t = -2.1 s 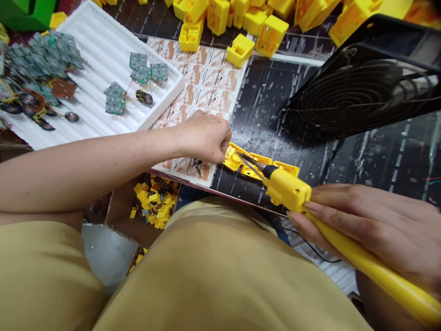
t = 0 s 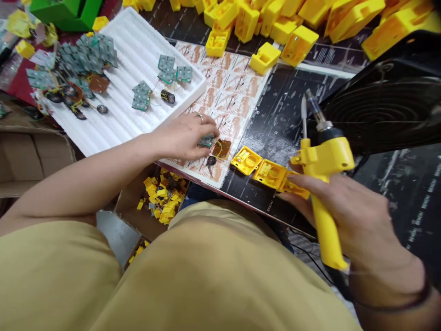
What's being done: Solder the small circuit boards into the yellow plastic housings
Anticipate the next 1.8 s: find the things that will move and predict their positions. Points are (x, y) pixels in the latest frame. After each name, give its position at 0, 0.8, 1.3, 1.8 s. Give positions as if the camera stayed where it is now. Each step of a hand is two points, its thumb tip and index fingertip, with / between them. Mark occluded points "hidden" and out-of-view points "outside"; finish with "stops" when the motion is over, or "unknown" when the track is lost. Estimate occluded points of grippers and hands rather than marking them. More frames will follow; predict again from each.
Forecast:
yellow soldering gun: (324, 164) (329, 155) (323, 179) (317, 201)
yellow plastic housing: (246, 161) (239, 152) (239, 159) hidden
yellow plastic housing: (295, 188) (281, 178) stops
left hand: (205, 146)/(212, 137) (236, 150)/(231, 155) (242, 148)/(240, 155) (244, 153)/(239, 157)
right hand: (284, 196)/(288, 181) (269, 183)/(280, 171) unknown

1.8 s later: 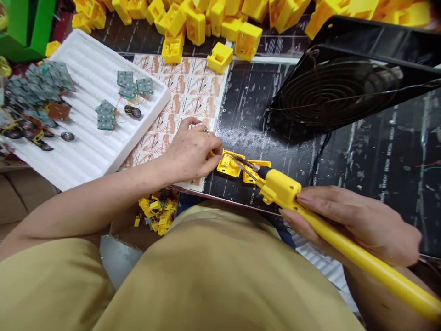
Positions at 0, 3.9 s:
yellow soldering gun: (284, 189) (303, 156)
left hand: (218, 154)/(215, 158) (228, 175)/(243, 151)
right hand: (287, 208)/(294, 202) (269, 190)/(264, 173)

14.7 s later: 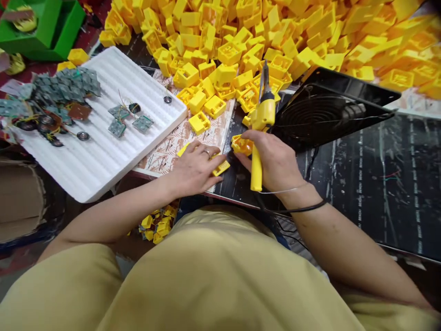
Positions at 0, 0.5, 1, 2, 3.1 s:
yellow soldering gun: (263, 118) (302, 127) (294, 123) (298, 164) (277, 162)
yellow plastic housing: (220, 167) (222, 161) (229, 164) (237, 172) (237, 172)
yellow plastic housing: (242, 145) (243, 145) (272, 155) (280, 188) hidden
yellow plastic housing: (183, 150) (183, 150) (183, 150) (207, 145) (211, 169)
left hand: (218, 178)/(222, 157) (229, 159)/(223, 146) (241, 182)/(230, 154) (208, 137)/(214, 130) (207, 183)/(213, 169)
right hand: (239, 153)/(244, 138) (259, 168)/(265, 150) (280, 168)/(268, 151) (264, 197)/(269, 176) (254, 193)/(257, 175)

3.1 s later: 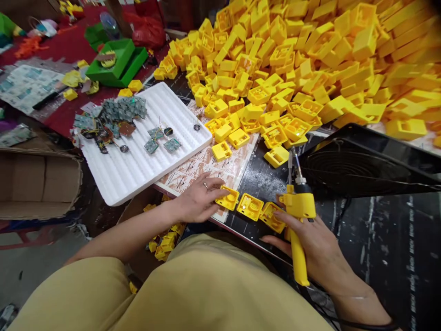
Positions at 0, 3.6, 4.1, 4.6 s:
yellow soldering gun: (298, 206) (288, 240) (275, 242) (278, 243)
yellow plastic housing: (227, 198) (238, 200) stops
left hand: (220, 210)/(228, 197) (225, 194)/(222, 196) stops
right hand: (268, 233)/(274, 215) (302, 261)/(299, 259) (284, 264)/(284, 267) (285, 265)/(288, 270)

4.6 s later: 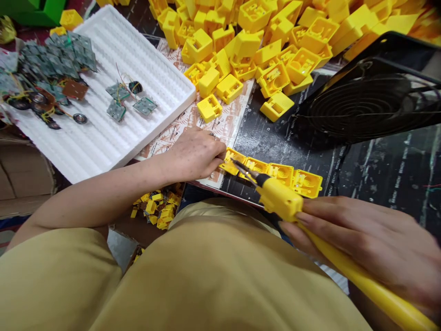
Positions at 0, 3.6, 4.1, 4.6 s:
yellow soldering gun: (281, 200) (334, 183) (327, 194) (318, 205)
small green circuit board: (144, 107) (221, 68) (220, 97) (220, 97)
green circuit boards with wired speaker: (117, 100) (165, 63) hidden hidden
left hand: (216, 157)/(215, 160) outside/(166, 14) (238, 152)/(237, 155) (240, 156)/(239, 159)
right hand: (288, 221)/(294, 225) (327, 201)/(359, 182) unknown

